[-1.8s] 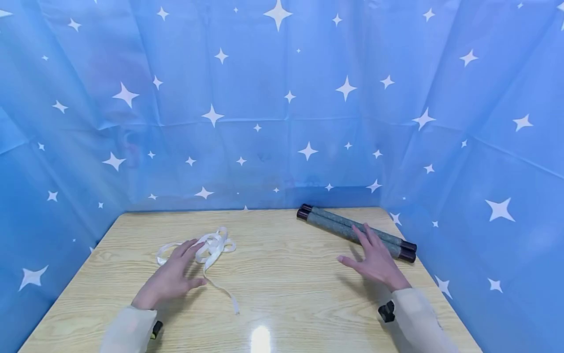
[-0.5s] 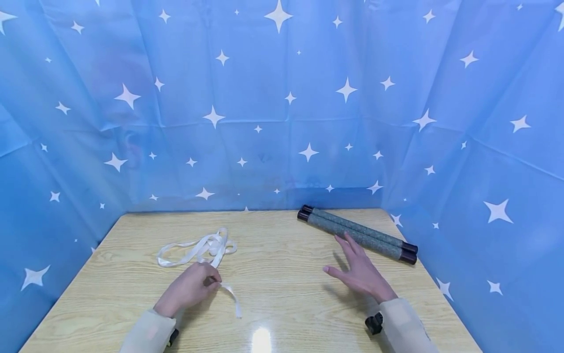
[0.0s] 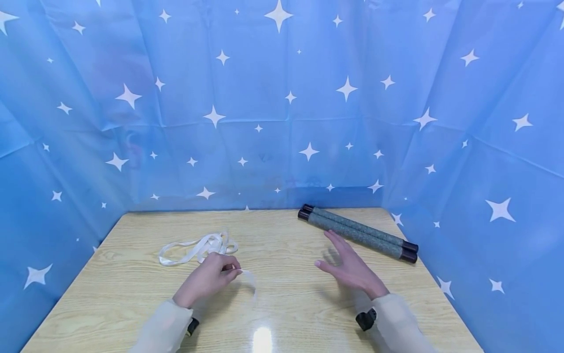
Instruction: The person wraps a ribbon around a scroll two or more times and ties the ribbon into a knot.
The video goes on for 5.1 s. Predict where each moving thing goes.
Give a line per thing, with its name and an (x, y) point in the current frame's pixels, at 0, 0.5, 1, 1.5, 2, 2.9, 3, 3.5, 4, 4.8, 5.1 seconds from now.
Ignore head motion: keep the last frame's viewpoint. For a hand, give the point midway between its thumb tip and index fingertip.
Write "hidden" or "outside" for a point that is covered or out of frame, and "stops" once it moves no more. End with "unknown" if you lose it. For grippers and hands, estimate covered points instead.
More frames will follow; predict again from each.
white ribbon: (208, 244) (208, 247) (209, 248) (209, 248) (210, 249) (216, 250) (218, 251) (233, 264) (233, 267) (243, 274) (246, 276)
left hand: (247, 273) (274, 271) (288, 278) (290, 282) (278, 279) (249, 275) (245, 275) (230, 274) (211, 277) (187, 283) (184, 285)
right hand: (328, 246) (308, 253) (292, 274) (298, 282) (310, 273) (335, 263) (338, 262) (353, 259) (366, 259) (382, 263) (385, 268)

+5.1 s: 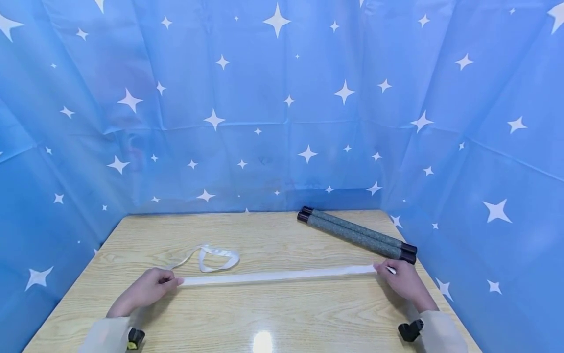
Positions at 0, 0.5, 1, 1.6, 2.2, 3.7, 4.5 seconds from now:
rolled green scroll: (355, 234) (355, 234) (355, 234) (355, 234) (354, 233) (355, 228) (329, 238)
right hand: (384, 270) (394, 275) (401, 259) (369, 227) (351, 228) (355, 233) (330, 237)

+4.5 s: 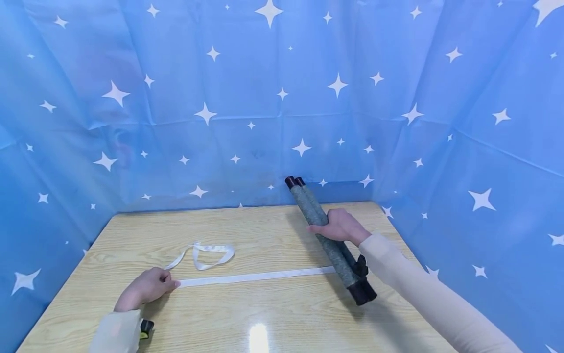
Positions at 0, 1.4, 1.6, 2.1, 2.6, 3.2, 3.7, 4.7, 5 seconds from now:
rolled green scroll: (325, 231) (276, 275) stops
right hand: (326, 230) (272, 270) (272, 271) (273, 271) (291, 254) (321, 266) (323, 275) (348, 262) (359, 258)

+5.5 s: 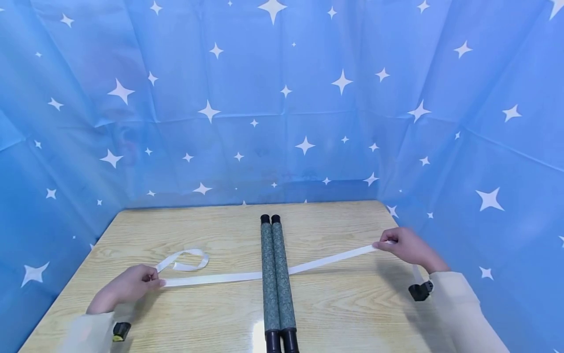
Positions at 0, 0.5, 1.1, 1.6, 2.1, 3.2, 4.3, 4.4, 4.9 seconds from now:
left hand: (166, 286) (138, 289) (112, 292) (119, 275) (177, 272) (221, 281) (229, 247) (232, 246) (250, 239)
right hand: (386, 248) (405, 244) (407, 253) (403, 246) (377, 243) (356, 267) (342, 237) (340, 235) (321, 228)

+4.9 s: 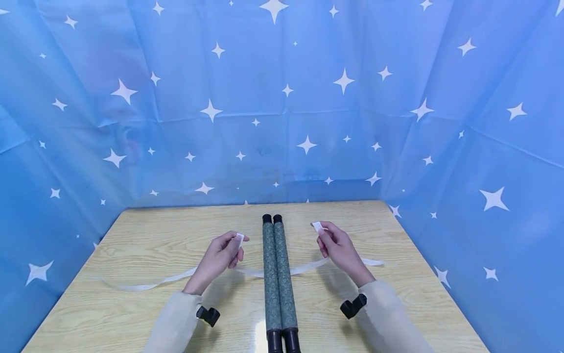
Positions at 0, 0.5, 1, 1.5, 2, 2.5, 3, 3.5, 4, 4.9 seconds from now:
white ribbon: (256, 274) (256, 272) (276, 236) (277, 237) (275, 246) (280, 248) (282, 247) (278, 256) (278, 254) (280, 246)
left hand: (251, 239) (271, 239) (279, 243) (287, 247) (281, 247) (280, 243) stops
right hand: (323, 228) (303, 226) (285, 234) (281, 241) (289, 250) (314, 238) (339, 249) (305, 302) (289, 255) (292, 253)

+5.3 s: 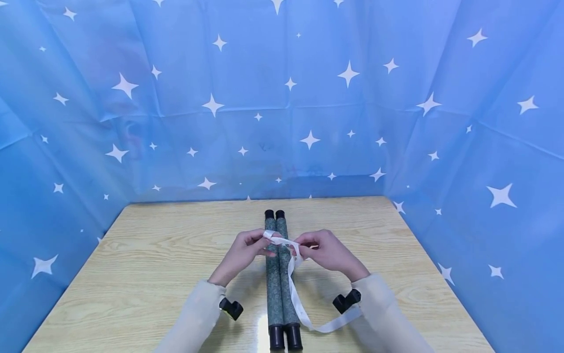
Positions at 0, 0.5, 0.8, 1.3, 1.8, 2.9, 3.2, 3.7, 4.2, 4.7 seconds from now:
white ribbon: (285, 244) (285, 242) (283, 240) (281, 242) (272, 245) (279, 260) stops
left hand: (283, 237) (271, 234) (259, 229) (238, 226) (214, 231) (178, 241) (177, 243) (177, 252) (177, 255) (151, 251)
right hand: (302, 249) (307, 247) (316, 240) (340, 232) (356, 235) (388, 242) (388, 248) (386, 253) (390, 256) (418, 248)

